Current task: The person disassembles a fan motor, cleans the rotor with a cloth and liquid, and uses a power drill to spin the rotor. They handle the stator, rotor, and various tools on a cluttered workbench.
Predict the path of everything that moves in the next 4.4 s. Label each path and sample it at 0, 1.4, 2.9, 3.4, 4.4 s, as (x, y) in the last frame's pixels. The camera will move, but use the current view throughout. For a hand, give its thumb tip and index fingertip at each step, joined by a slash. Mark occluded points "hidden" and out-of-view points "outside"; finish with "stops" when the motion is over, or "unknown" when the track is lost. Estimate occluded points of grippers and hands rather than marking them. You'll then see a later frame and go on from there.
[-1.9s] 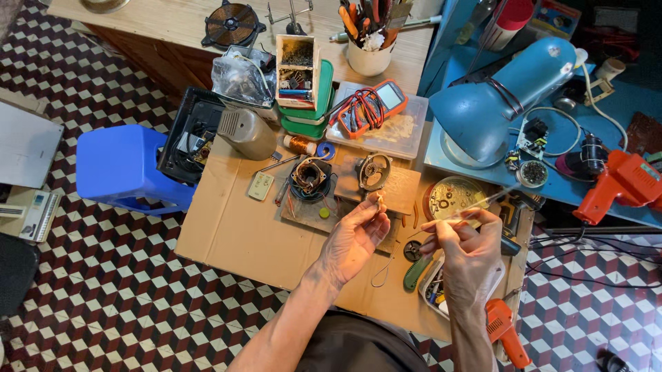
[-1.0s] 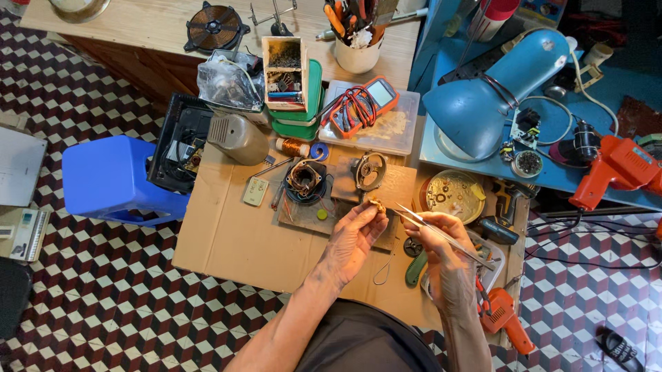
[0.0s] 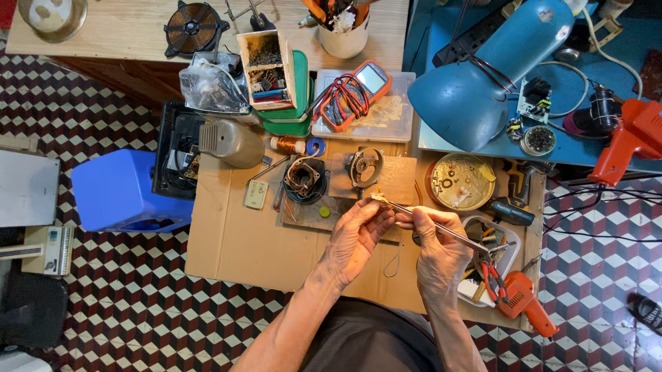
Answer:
metal tweezers: (437, 225) (398, 174) (397, 175) (394, 170) (396, 160)
small stained cloth wad: (379, 198) (370, 158) (372, 165) (369, 159) (366, 161)
left hand: (370, 205)/(377, 201) (373, 183)/(362, 137) (374, 185)/(362, 150) stops
right hand: (419, 214)/(419, 211) (384, 170)/(385, 166) (383, 170)/(385, 168) (379, 165)/(382, 161) (379, 158)/(382, 160)

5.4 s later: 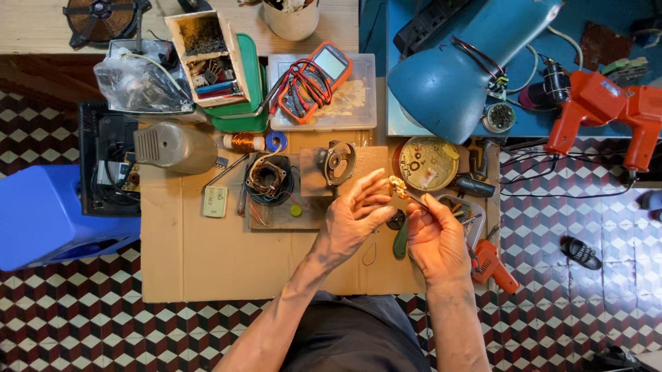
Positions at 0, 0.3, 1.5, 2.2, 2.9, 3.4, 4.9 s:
metal tweezers: (422, 205) (424, 213) (412, 214) (403, 211) (382, 178) (369, 175) (377, 172)
small stained cloth wad: (398, 186) (400, 192) (366, 180) (359, 180) (342, 162) stops
left hand: (387, 207)/(379, 168) (399, 204)/(397, 183) (354, 182)/(360, 182) (349, 184)/(352, 180) (349, 186)/(319, 140) (352, 180)/(335, 137) (353, 174)/(334, 150)
right hand: (433, 199)/(429, 196) (435, 211)/(432, 207) (389, 210)/(393, 199) (380, 207)/(384, 197) (365, 176)/(365, 167) (354, 175)/(354, 168) (359, 167)/(358, 162)

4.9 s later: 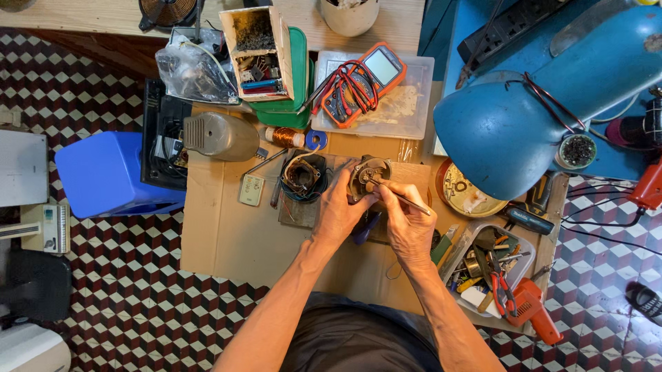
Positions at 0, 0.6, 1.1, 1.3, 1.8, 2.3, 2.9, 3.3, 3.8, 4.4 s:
metal tweezers: (401, 198) (411, 198) (538, 232) (521, 217) (531, 221) (543, 220) (443, 284) (416, 274) (412, 296) hidden
round metal motor end housing: (369, 178) (370, 176) (365, 174) (366, 175) (364, 177) (364, 177) (364, 177) (364, 177) (382, 195) (463, 316)
left hand: (376, 195)/(360, 167) (377, 194)/(359, 165) (373, 195)/(359, 157) (375, 195)/(363, 152) (418, 227)/(419, 212) (482, 195)/(484, 195) (455, 235)/(456, 224) (344, 209)/(332, 186) (357, 210)/(367, 194) (424, 299)/(441, 285)
right hand: (383, 191)/(382, 185) (394, 190)/(396, 187) (529, 221)/(527, 221) (506, 210)/(507, 209) (523, 212)/(522, 208) (536, 212)/(531, 208) (450, 259)/(446, 271) (413, 255)/(420, 257) (418, 269)/(413, 282) (439, 279)/(433, 284)

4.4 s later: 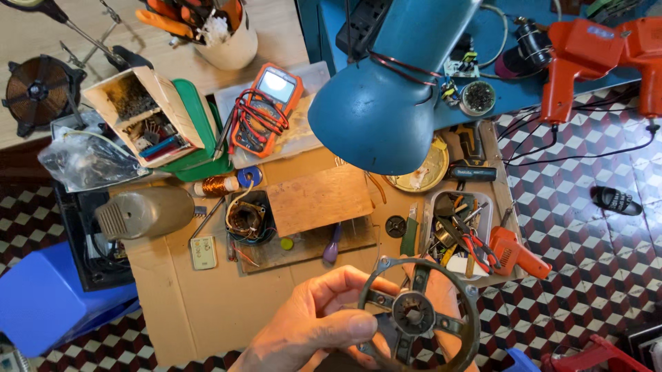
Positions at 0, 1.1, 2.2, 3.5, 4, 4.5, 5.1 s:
metal tweezers: hidden (408, 262) (406, 316) (496, 223) (524, 234) (527, 256) (484, 267)
round metal motor end housing: (416, 313) (270, 259) (321, 226) (463, 237) (464, 239) (453, 237) (397, 252)
red-handled pliers: (476, 246) (476, 246) (476, 246) (495, 226) (519, 242) (516, 252) (474, 266)
left hand: (363, 317)/(387, 290) (252, 285)/(256, 268) (297, 248)/(300, 231) (428, 262)/(421, 249) (483, 248)/(478, 231) (466, 255)/(459, 223) (421, 262)/(388, 241)
right hand: (412, 271)/(410, 277) (397, 252)/(401, 253) (396, 324)/(391, 324) (499, 236)/(508, 241) (522, 244)/(530, 249) (523, 265)/(523, 274) (483, 278)/(489, 286)

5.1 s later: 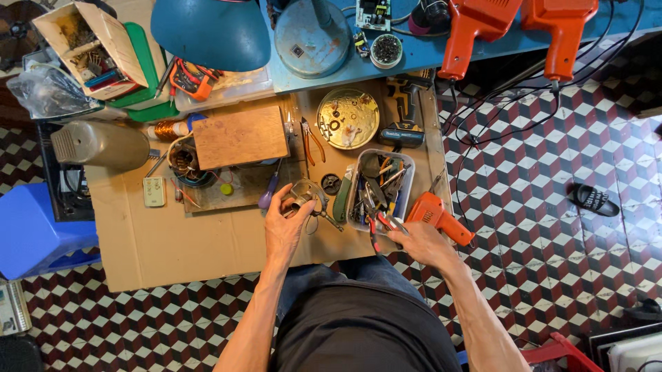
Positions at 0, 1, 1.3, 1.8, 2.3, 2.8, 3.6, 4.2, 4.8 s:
metal tweezers: (397, 224) (410, 183) (409, 188) (325, 230) (243, 240) (242, 286) (243, 314) (256, 183) (246, 181)
round metal motor end housing: (305, 198) (370, 195) (382, 192) stops
red-handled pliers: (376, 217) (394, 189) (408, 196) stops
left hand: (312, 203)/(291, 185) (362, 211)/(349, 181) (282, 211)/(285, 198) (153, 198)/(157, 193) (162, 200)/(164, 191) (227, 257)/(239, 250) (259, 262)/(276, 268) (253, 194)/(255, 181) (276, 197)/(270, 176)
right hand: (392, 233)/(402, 243) (407, 193)/(413, 204) (403, 192)/(412, 196) (318, 234)/(329, 230) (240, 242)/(259, 235) (241, 285)/(255, 276) (220, 338)/(241, 316) (245, 300)/(267, 285) (262, 306)/(283, 295)

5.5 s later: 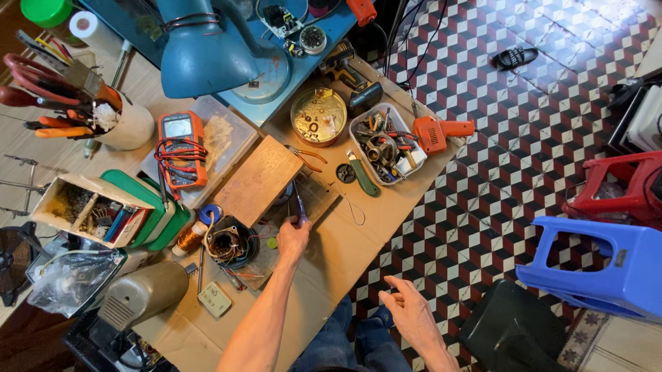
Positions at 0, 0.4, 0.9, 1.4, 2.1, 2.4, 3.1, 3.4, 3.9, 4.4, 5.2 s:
yellow and black cordless drill: (352, 76) (352, 76) (345, 94) (347, 103) (406, 142) (427, 203) outside outside outside outside outside
left hand: (308, 223)/(296, 218) (314, 215)/(301, 211) (355, 209)/(339, 205) (369, 191)/(355, 191) (391, 214)/(382, 203) (399, 192)/(395, 181) outside outside outside outside outside
right hand: (383, 294)/(388, 281) (397, 234)/(397, 227) (345, 89)/(357, 66) (340, 91)/(346, 96) (398, 160)/(400, 162) (418, 247)/(439, 238) outside outside outside outside outside

